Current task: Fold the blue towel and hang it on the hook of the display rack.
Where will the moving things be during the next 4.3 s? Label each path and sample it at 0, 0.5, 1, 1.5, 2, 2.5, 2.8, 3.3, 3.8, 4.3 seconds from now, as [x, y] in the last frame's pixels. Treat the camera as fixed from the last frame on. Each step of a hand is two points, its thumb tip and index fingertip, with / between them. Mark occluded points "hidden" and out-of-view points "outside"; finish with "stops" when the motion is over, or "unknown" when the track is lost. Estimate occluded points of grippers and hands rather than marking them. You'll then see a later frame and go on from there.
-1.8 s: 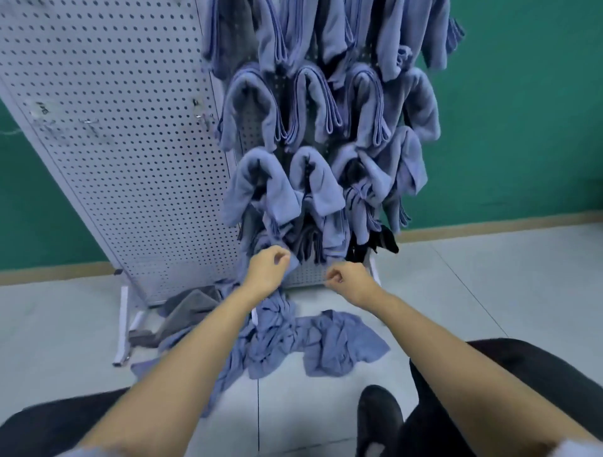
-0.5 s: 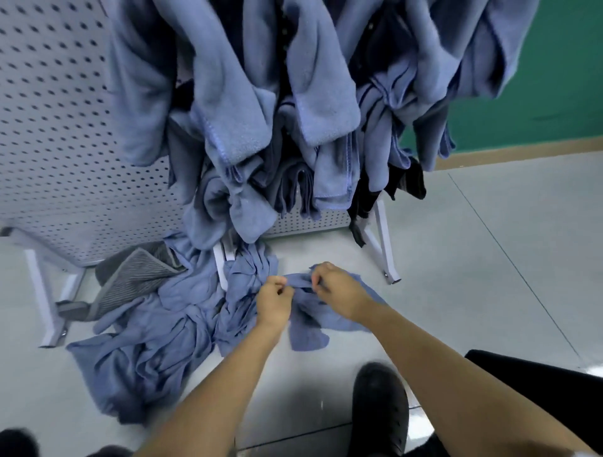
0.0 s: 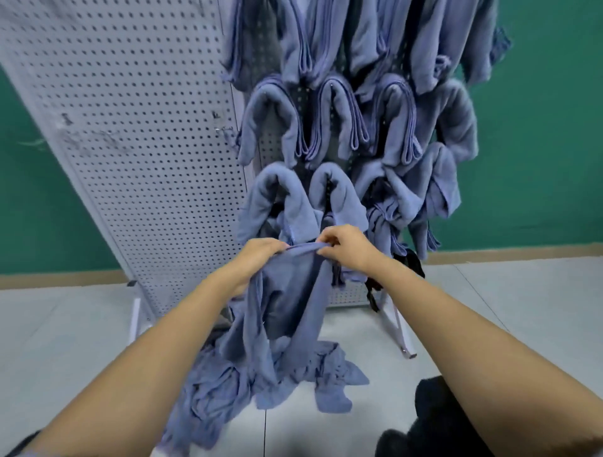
blue towel: [287, 306] [262, 316] [253, 259] [255, 283] [256, 278] [270, 291] [263, 284] [270, 290] [269, 286] [258, 276]
left hand: [289, 249]/[293, 256] [279, 266]/[274, 268] [234, 198]/[252, 202] [227, 200]/[247, 202] [204, 232]/[207, 241] [189, 236]/[197, 241] [176, 235]/[186, 238] [185, 235]/[185, 240] [188, 257]/[197, 251] [178, 241]/[181, 247]
right hand: [320, 251]/[320, 250] [257, 216]/[249, 208] [291, 230]/[282, 255] [290, 213]/[283, 222] [329, 208]/[324, 218] [348, 211]/[342, 223] [348, 219]/[342, 224] [355, 217]/[355, 223] [352, 244]/[345, 234] [336, 216]/[348, 229]

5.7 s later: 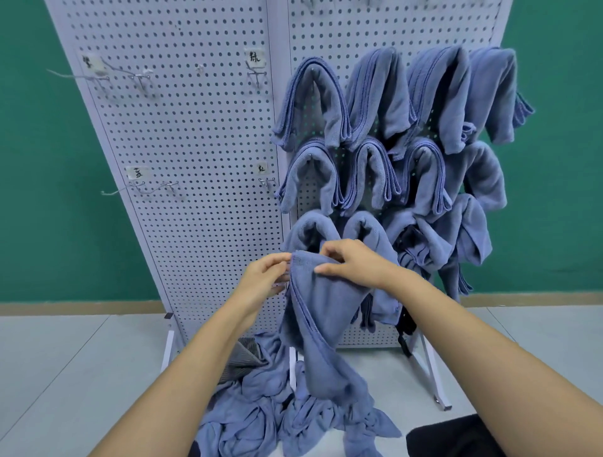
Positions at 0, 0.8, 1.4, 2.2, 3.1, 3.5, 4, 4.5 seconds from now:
blue towel: [322, 316] [371, 233] [392, 283] [380, 249] [523, 26] outside outside outside
left hand: [286, 263]/[297, 257] [313, 292]/[333, 295] [305, 282]/[305, 290] [275, 237]/[288, 245] [405, 39]/[393, 30] [424, 14]/[446, 10] [444, 13]/[461, 8] outside
right hand: [313, 270]/[327, 269] [415, 145]/[424, 166] [454, 251]/[453, 255] [472, 232]/[463, 235] outside outside outside outside

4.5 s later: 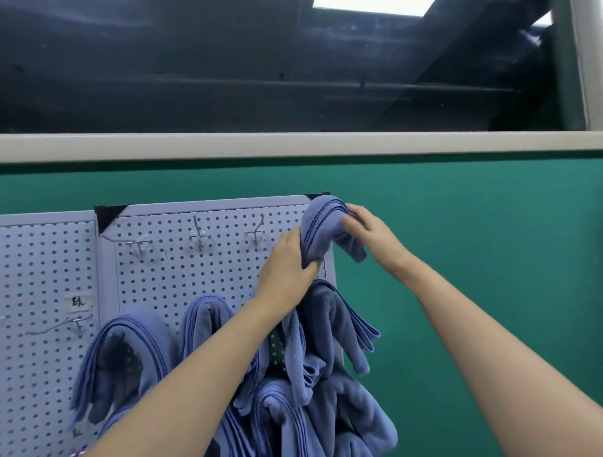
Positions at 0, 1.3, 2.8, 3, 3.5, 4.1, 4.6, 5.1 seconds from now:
blue towel: [326, 221] [289, 375] stops
left hand: [321, 255]/[313, 237] [278, 316]/[281, 315] outside outside outside outside outside outside
right hand: [337, 221]/[335, 214] [327, 343]/[327, 334] outside outside outside outside outside outside

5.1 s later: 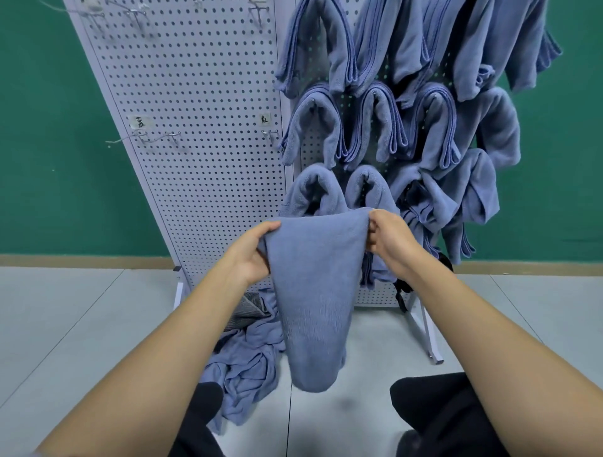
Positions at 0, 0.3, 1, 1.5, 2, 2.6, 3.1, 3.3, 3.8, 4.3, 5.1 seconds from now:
blue towel: [316, 292] [310, 298] [322, 293] [306, 299] [297, 286] [304, 295] [306, 307] [304, 304] [319, 280] [341, 204] [355, 186]
left hand: [284, 227]/[286, 228] [255, 227]/[255, 232] [238, 270]/[235, 260] [234, 246]/[233, 245] [217, 239]/[218, 247] [268, 231]/[270, 233] [305, 226]/[308, 226] [302, 232]/[305, 225] [282, 224]/[282, 218] [321, 274]/[323, 296] [252, 166]/[255, 171]
right hand: [368, 220]/[364, 224] [393, 223]/[403, 224] [395, 223]/[398, 227] [374, 248]/[372, 233] [378, 238]/[384, 241] [333, 232]/[332, 230] [312, 230]/[302, 230] [326, 228]/[316, 216] [309, 214]/[322, 216] [333, 92]/[360, 109] [467, 157]/[467, 163]

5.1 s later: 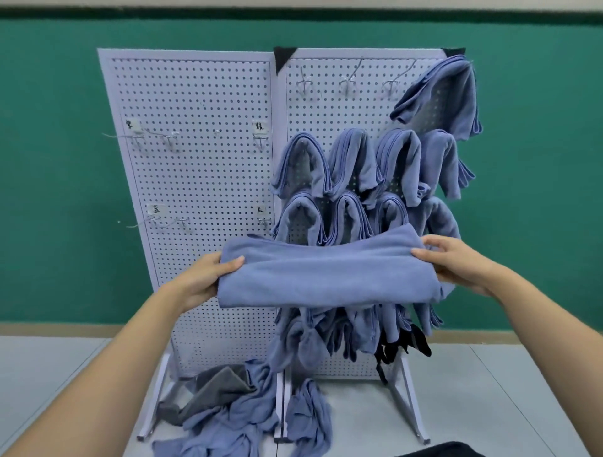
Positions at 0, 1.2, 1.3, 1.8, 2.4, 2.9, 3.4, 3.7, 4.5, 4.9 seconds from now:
blue towel: [330, 273] [381, 180] [390, 160] [400, 106] [414, 45] [420, 41] [406, 65] [401, 62] [401, 89] [394, 108]
left hand: [251, 258]/[252, 259] [312, 174]/[307, 172] [321, 153]/[316, 152] [338, 119]/[339, 111] [433, 85]/[382, 53] [385, 65]/[395, 45] [386, 74]/[403, 64] [383, 66]/[393, 69] [400, 98]/[387, 69] [371, 156]/[373, 163]
right hand: [410, 254]/[411, 258] [466, 155]/[466, 150] [478, 129]/[478, 126] [465, 34]/[470, 36] outside [466, 26]/[476, 16] [417, 67]/[433, 56] [423, 49]/[430, 51] [405, 112]/[412, 92] [389, 184]/[385, 181]

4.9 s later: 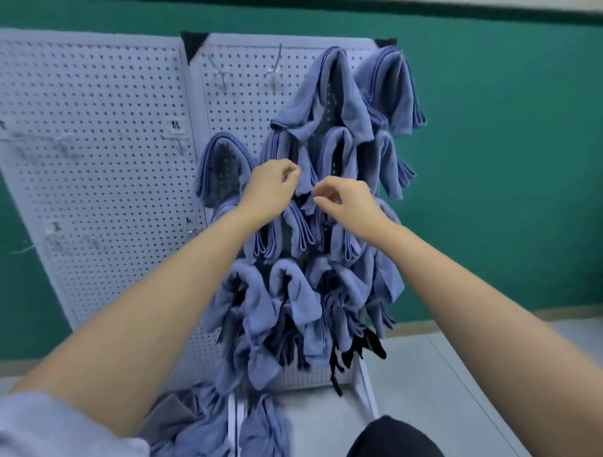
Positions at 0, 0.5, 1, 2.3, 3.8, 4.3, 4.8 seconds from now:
blue towel: [265, 429] [265, 429] [254, 427] [194, 419] outside outside outside
left hand: [295, 166]/[300, 174] [244, 386]/[250, 393] [241, 435]/[245, 434] [221, 319]/[228, 325] [212, 376]/[205, 387] [170, 358]/[175, 370] [124, 360]/[124, 366]
right hand: [317, 197]/[315, 193] [290, 392]/[289, 394] [274, 436]/[271, 440] [241, 370]/[228, 354] [226, 374]/[238, 382] [268, 348]/[271, 362] [289, 328]/[285, 343]

